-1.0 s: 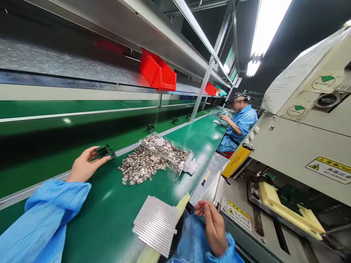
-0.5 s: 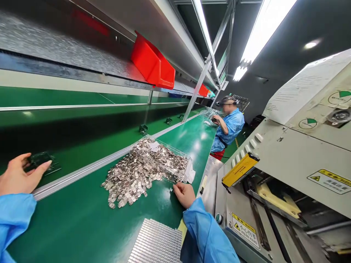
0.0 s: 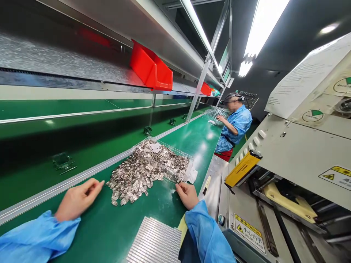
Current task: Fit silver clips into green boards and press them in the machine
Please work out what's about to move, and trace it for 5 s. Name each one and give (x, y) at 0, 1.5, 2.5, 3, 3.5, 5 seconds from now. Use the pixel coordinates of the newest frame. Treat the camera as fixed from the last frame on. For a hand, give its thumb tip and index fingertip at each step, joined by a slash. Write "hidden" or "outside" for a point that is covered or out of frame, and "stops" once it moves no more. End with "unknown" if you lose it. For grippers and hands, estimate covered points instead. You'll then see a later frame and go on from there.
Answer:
left hand: (103, 186)/(97, 192) (113, 206)/(103, 215) (113, 208)/(115, 203) (112, 208)/(114, 204) stops

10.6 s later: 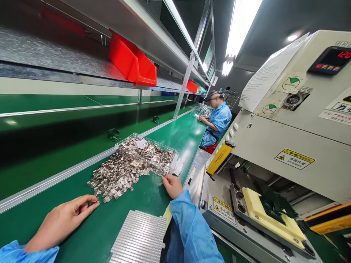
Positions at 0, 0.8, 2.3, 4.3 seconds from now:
left hand: (97, 205)/(95, 202) (96, 202)/(96, 202) (91, 209)/(93, 208) (81, 221)/(78, 224)

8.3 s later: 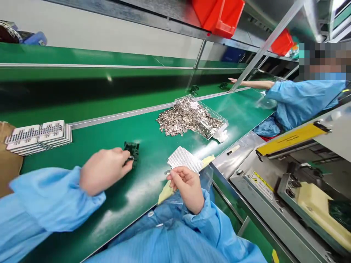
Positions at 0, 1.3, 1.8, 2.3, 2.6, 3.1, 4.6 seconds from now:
green plastic board: hidden (164, 177) (164, 178) (170, 187) (184, 191) (196, 158) (196, 158)
small silver clip: (167, 172) (168, 180) (169, 181) (171, 192) (185, 196) hidden hidden
right hand: (169, 170)/(169, 172) (169, 179)/(168, 181) (167, 179)/(171, 180) (172, 186)/(182, 192) (191, 190)/(193, 194) (198, 172)/(192, 181) (191, 184)/(188, 182)

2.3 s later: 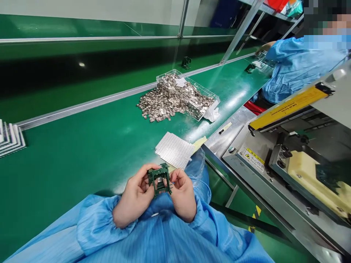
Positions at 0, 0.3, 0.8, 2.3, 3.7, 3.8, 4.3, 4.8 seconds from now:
green plastic board: (159, 180) (175, 181) (187, 144) (186, 143) (193, 152) (193, 152) (304, 216) outside
green plastic board: (335, 178) (335, 178) (335, 178) (335, 178) (335, 178) (335, 178) (335, 178) (342, 169)
small silver clip: (161, 185) (177, 187) hidden hidden hidden hidden hidden hidden
left hand: (160, 182)/(160, 170) (177, 182)/(175, 170) (189, 147)/(186, 137) (188, 148)/(185, 136) (189, 157)/(191, 146) (190, 156)/(191, 145) (290, 194)/(286, 177) outside
right hand: (160, 180)/(173, 183) (183, 180)/(186, 182) (190, 157)/(186, 167) (185, 168)/(182, 167) (194, 153)/(198, 155) (198, 154)/(202, 153) (326, 253)/(319, 203) outside

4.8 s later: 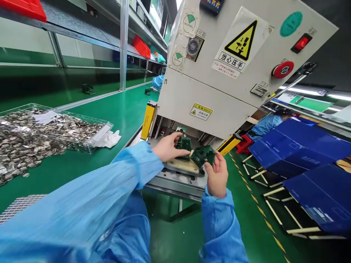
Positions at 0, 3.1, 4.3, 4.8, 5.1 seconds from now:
green plastic board: (184, 144) outside outside stops
right hand: (204, 161)/(213, 151) (24, 151)/(42, 154) (39, 154)/(50, 149) (27, 155)/(47, 150) (17, 154)/(42, 150)

